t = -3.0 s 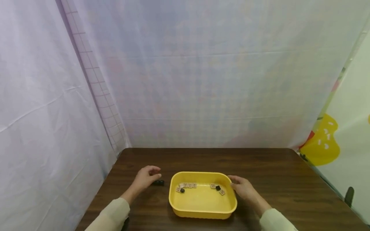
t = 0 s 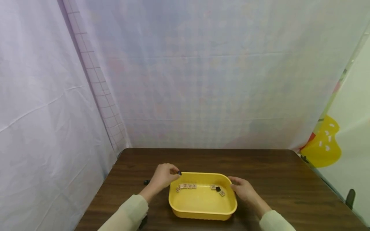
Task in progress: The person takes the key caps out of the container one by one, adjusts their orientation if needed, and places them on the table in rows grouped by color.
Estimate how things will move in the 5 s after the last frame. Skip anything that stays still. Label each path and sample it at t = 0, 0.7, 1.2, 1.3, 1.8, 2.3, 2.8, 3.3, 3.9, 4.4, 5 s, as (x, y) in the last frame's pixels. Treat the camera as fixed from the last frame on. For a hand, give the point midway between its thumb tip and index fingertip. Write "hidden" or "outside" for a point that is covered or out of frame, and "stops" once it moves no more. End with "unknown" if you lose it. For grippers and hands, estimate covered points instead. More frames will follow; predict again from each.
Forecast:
black key cap: (180, 173) (147, 170) (140, 181) stops
left hand: (185, 173) (154, 170) (146, 180) (147, 180) (148, 181) (149, 176) (177, 162) (217, 177) (222, 187) (220, 192) (218, 193)

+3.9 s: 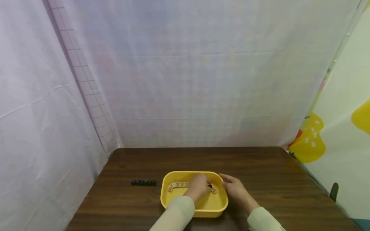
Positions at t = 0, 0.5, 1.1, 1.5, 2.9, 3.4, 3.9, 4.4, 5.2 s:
black key cap: (210, 186) (210, 190) (210, 190) (208, 184) (136, 168) (128, 179) (129, 181) stops
left hand: (215, 185) (213, 190) (210, 190) (210, 187) (143, 167) (134, 178) (136, 180) (137, 174) (194, 174)

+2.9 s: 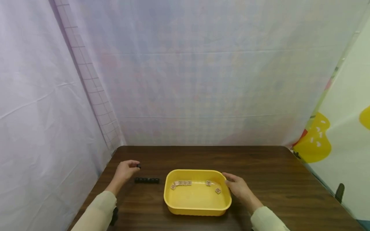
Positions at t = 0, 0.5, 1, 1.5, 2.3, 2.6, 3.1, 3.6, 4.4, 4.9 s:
black key cap: (139, 166) (131, 176) (132, 179) stops
beige key cap: (218, 191) (218, 191) (218, 191) (218, 191) (218, 191) (218, 191) (218, 191) (220, 195) (216, 195) (210, 186)
left hand: (146, 165) (137, 175) (139, 177) (140, 171) (197, 172) (220, 181) (223, 188) (224, 194) (220, 194) (216, 185)

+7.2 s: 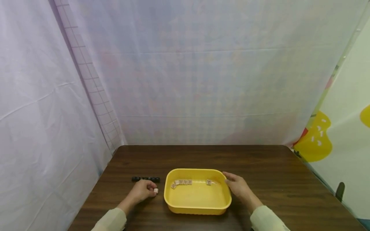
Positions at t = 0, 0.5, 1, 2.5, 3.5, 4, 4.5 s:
beige key cap: (209, 182) (209, 182) (209, 182) (206, 183) (186, 170) (157, 177) (150, 187)
left hand: (162, 190) (171, 176) (208, 176) (211, 184) (193, 168) (165, 175) (157, 186)

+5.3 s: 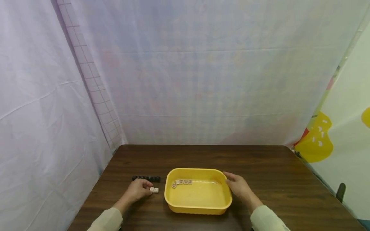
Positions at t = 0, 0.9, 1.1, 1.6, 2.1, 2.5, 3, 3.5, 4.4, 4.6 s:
beige key cap: (190, 182) (190, 182) (190, 182) (192, 183) (193, 184) (193, 183) (191, 182) (187, 177) (150, 174) (146, 181)
left hand: (158, 188) (183, 171) (194, 173) (195, 183) (198, 184) (197, 184) (196, 182) (193, 176) (157, 173) (154, 178)

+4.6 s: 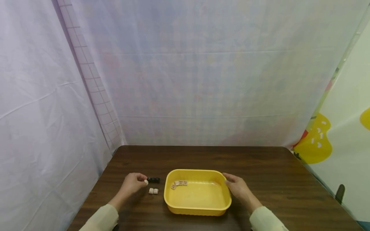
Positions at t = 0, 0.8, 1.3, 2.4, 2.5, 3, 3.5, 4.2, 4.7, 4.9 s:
beige key cap: (146, 182) (145, 192) (148, 191) (147, 191) (147, 191) (147, 191) (147, 191) (147, 191) hidden hidden
beige key cap: (185, 183) (185, 183) (185, 183) (185, 183) (185, 183) hidden hidden (190, 181) (181, 174) (172, 171)
left hand: (153, 179) (151, 190) (152, 190) (188, 171) (192, 172) (189, 182) (193, 187) (197, 180) (188, 172) (179, 169)

